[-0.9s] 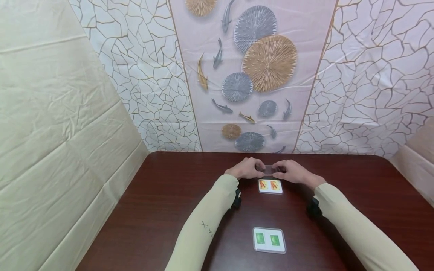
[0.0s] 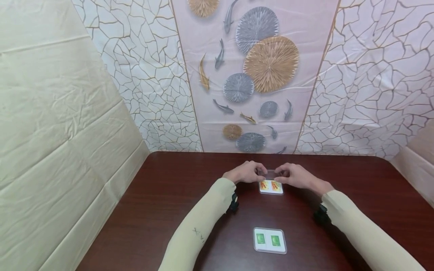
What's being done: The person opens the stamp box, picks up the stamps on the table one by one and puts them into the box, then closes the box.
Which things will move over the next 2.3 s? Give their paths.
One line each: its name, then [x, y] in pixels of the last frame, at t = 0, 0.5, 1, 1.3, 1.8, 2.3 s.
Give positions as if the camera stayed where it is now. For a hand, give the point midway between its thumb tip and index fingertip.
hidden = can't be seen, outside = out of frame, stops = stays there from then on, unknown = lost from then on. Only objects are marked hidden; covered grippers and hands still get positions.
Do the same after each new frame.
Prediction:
clear plastic stamp box lid: [271, 175] [271, 178] [272, 184] [272, 185] [272, 186] hidden
left hand: [269, 176] [268, 180] [268, 184] [268, 185] [270, 187] unknown
right hand: [278, 175] [278, 179] [278, 184] [278, 185] [278, 187] unknown

